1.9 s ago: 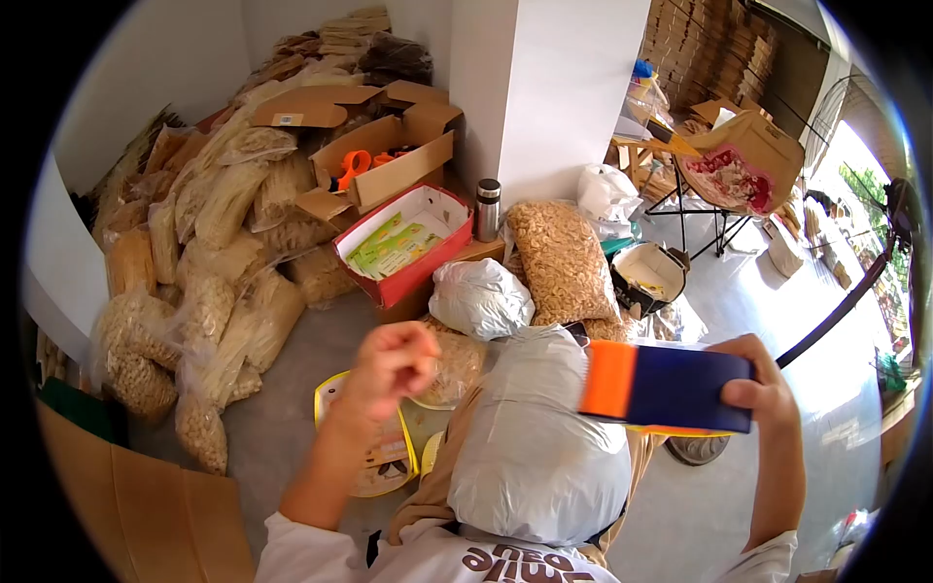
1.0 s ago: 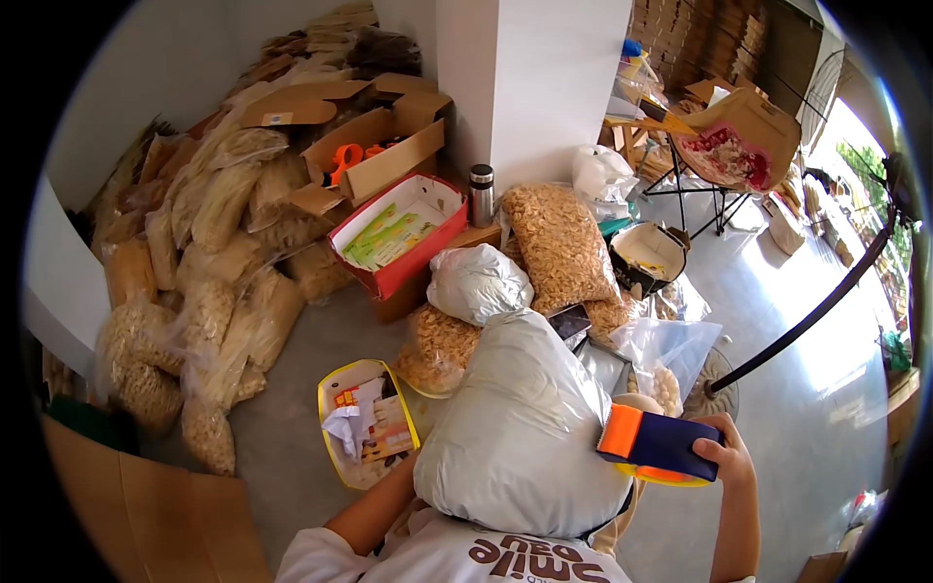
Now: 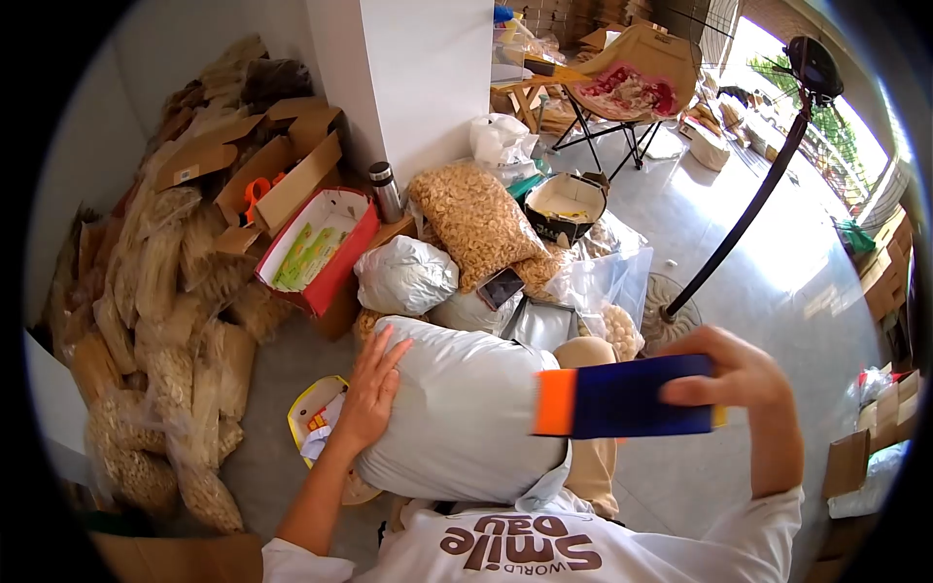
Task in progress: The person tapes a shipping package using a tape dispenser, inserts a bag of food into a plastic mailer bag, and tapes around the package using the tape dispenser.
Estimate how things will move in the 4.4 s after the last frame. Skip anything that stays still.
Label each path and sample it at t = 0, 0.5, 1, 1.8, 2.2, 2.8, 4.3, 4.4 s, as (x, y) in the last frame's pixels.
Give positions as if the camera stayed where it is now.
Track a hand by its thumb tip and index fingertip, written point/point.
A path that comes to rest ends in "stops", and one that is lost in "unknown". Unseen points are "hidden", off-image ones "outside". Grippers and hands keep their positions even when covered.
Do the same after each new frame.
large grey plastic mailer package: (459, 412) (410, 379) (379, 356) (487, 349) (481, 361) (468, 370) (362, 396) (349, 400)
blue and orange tape dispenser with yellow roll: (630, 399) (570, 424) (567, 364) (565, 381) (639, 388) (709, 382) (681, 336) (688, 333)
right hand: (667, 403)/(661, 388) (595, 412)/(594, 408) (649, 358)/(633, 332) (619, 375)/(594, 358) (659, 390)/(659, 373) (628, 427)/(655, 405) (731, 327)/(716, 332) (731, 324)/(714, 328)

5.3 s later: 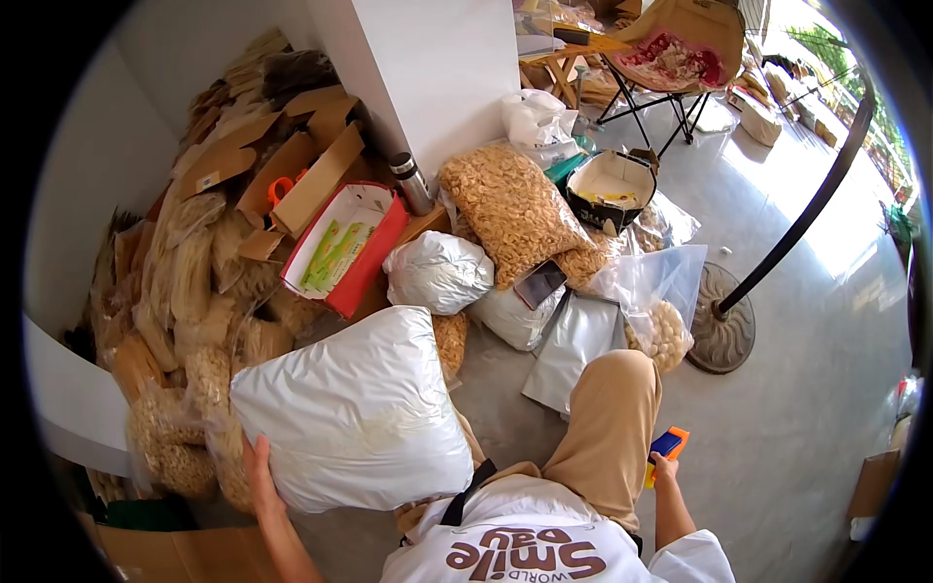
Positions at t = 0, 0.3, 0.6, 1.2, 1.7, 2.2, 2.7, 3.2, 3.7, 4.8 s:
large grey plastic mailer package: (354, 412) (356, 412) (359, 408) (352, 416) (346, 431) (351, 432) (343, 437) (343, 438) (383, 432) (486, 373)
blue and orange tape dispenser with yellow roll: (665, 453) (665, 456) (662, 455) (657, 461) (648, 474) (648, 474) hidden hidden hidden hidden
left hand: (258, 438)/(255, 422) (261, 436)/(257, 418) (266, 432)/(258, 414) (259, 447)/(258, 431) (267, 466)/(246, 441) (272, 454)/(244, 419) (261, 460)/(241, 431) (266, 454)/(241, 419) (324, 450)/(274, 393) (469, 410)/(450, 357)
right hand: (650, 453)/(659, 452) (647, 461)/(661, 458) (644, 455)/(652, 453) (613, 377)/(625, 337) (435, 488)/(435, 410) (437, 496)/(443, 421) (426, 499)/(432, 425) (447, 465)/(437, 433) (489, 413)/(452, 421) (513, 376)/(526, 373)

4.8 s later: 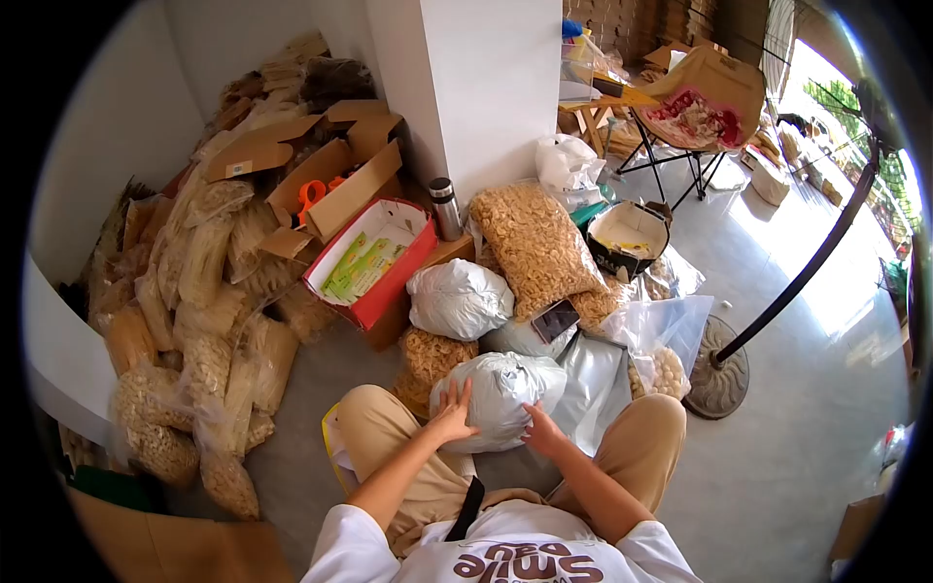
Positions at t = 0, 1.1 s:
left hand: (479, 433)/(466, 380) (505, 417)/(484, 373)
right hand: (525, 403)/(535, 404) (517, 430)/(541, 416)

